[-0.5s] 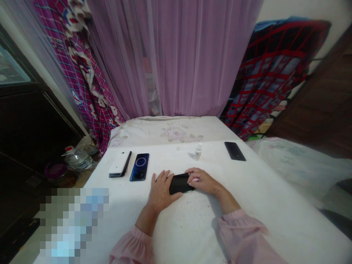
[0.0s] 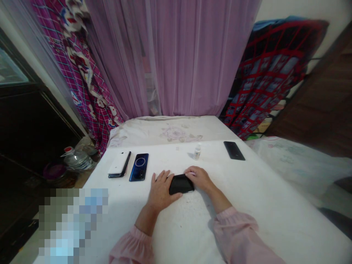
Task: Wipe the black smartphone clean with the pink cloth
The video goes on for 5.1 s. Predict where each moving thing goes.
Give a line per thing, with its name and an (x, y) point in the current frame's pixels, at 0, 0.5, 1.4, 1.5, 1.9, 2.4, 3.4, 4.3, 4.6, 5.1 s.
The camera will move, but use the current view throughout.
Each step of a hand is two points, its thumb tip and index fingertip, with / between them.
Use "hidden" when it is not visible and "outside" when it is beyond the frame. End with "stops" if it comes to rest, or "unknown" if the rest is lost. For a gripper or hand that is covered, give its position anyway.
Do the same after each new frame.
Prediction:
pink cloth: (193, 174) (195, 180) (193, 176) (194, 179) (193, 177) (194, 179) (194, 179) (193, 175) (191, 176) (195, 183)
right hand: (187, 174)/(184, 175) (189, 185)/(187, 185) (186, 178)/(184, 179) (187, 182)/(185, 182) (187, 179)/(185, 180) (188, 181)/(186, 182) (188, 182)/(186, 183) (187, 176)/(185, 177) (188, 177)/(185, 176) (190, 187)/(188, 186)

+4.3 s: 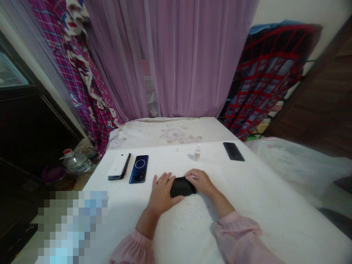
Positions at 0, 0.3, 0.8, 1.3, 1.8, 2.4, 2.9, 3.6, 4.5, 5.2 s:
pink cloth: (193, 177) (191, 177) (195, 184) (191, 178) (191, 178) (190, 179) (191, 186) (190, 177) (190, 177) (191, 187)
right hand: (187, 177)/(185, 179) (188, 178)/(185, 178) (190, 188)/(188, 188) (186, 178)/(183, 179) (188, 179)/(185, 178) (187, 179)/(185, 180) (189, 187)/(188, 187) (186, 176)/(183, 177) (186, 177)/(183, 178) (188, 189)/(187, 188)

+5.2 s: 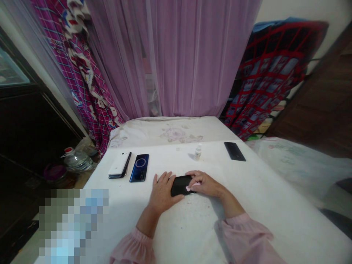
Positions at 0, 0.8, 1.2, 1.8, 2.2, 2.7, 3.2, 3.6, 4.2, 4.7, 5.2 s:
black smartphone: (180, 186) (181, 185) (180, 185) (180, 182) (180, 182) (179, 181) (179, 176) (177, 174) (168, 176) (179, 184) (180, 183)
pink cloth: (191, 186) (191, 180) (192, 184) (192, 174) (192, 172) (192, 172) (193, 175) (194, 177) (195, 172) (190, 172) (192, 171)
left hand: (182, 195)/(176, 176) (182, 195)/(176, 176) (182, 195)/(176, 176) (182, 190)/(174, 173) (177, 195)/(169, 175) (178, 191)/(175, 177) (176, 183)/(176, 177) (173, 179)/(174, 176) (161, 172)/(162, 170) (173, 181)/(174, 176) (183, 194)/(175, 178)
right hand: (189, 188)/(188, 188) (189, 181)/(186, 181) (190, 185)/(189, 186) (189, 174)/(185, 174) (191, 172)/(187, 171) (190, 171)/(187, 171) unknown

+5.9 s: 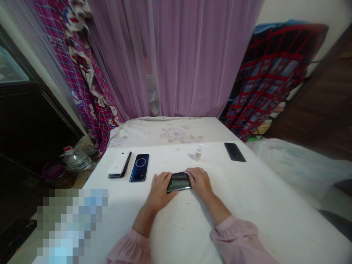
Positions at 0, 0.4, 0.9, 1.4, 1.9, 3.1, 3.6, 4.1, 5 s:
right hand: (190, 174)/(184, 172) (190, 174)/(185, 172) (191, 175)/(185, 172) (189, 176)/(182, 173) (192, 174)/(186, 172) (191, 175)/(185, 172) (192, 174)/(186, 172) (188, 175)/(181, 173) (196, 178)/(189, 175)

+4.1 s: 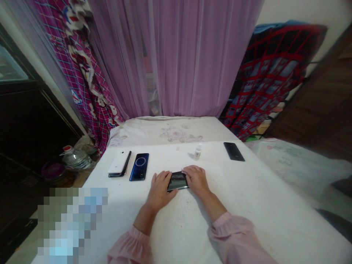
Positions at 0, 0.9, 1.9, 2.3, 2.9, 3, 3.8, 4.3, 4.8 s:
pink cloth: (185, 173) (192, 175) (190, 184) (202, 177) (199, 180) (198, 179) (202, 186) (215, 187) (208, 180)
left hand: (174, 189)/(173, 173) (168, 191)/(169, 173) (165, 191)/(168, 173) (166, 191)/(167, 173) (184, 187)/(180, 173) (184, 187)/(180, 173) (182, 185)/(181, 173) (178, 186)/(171, 172) (179, 187)/(173, 172)
right hand: (187, 174)/(181, 172) (196, 177)/(189, 175) (192, 185)/(188, 186) (203, 177)/(199, 175) (199, 179)/(196, 178) (199, 178)/(195, 178) (200, 181)/(198, 184) (210, 180)/(208, 179) (205, 172)/(203, 174)

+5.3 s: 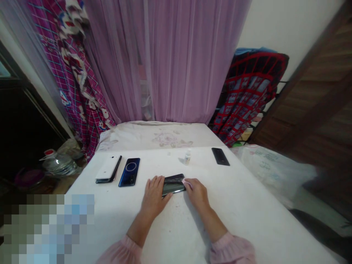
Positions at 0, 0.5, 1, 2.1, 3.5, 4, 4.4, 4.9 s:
pink cloth: (186, 183) (184, 174) (169, 175) (176, 176) (187, 189) (184, 179) (189, 192) (190, 187)
left hand: (169, 192)/(165, 178) (167, 193)/(162, 178) (163, 193)/(161, 183) (164, 193)/(162, 182) (164, 193)/(162, 182) (164, 193)/(162, 182) (164, 193)/(162, 182) (169, 200)/(172, 192)
right hand: (185, 182)/(182, 181) (182, 174)/(179, 174) (167, 177)/(166, 178) (174, 176)/(171, 177) (187, 188)/(184, 187) (183, 178)/(182, 178) (188, 191)/(185, 190) (189, 185)/(188, 182)

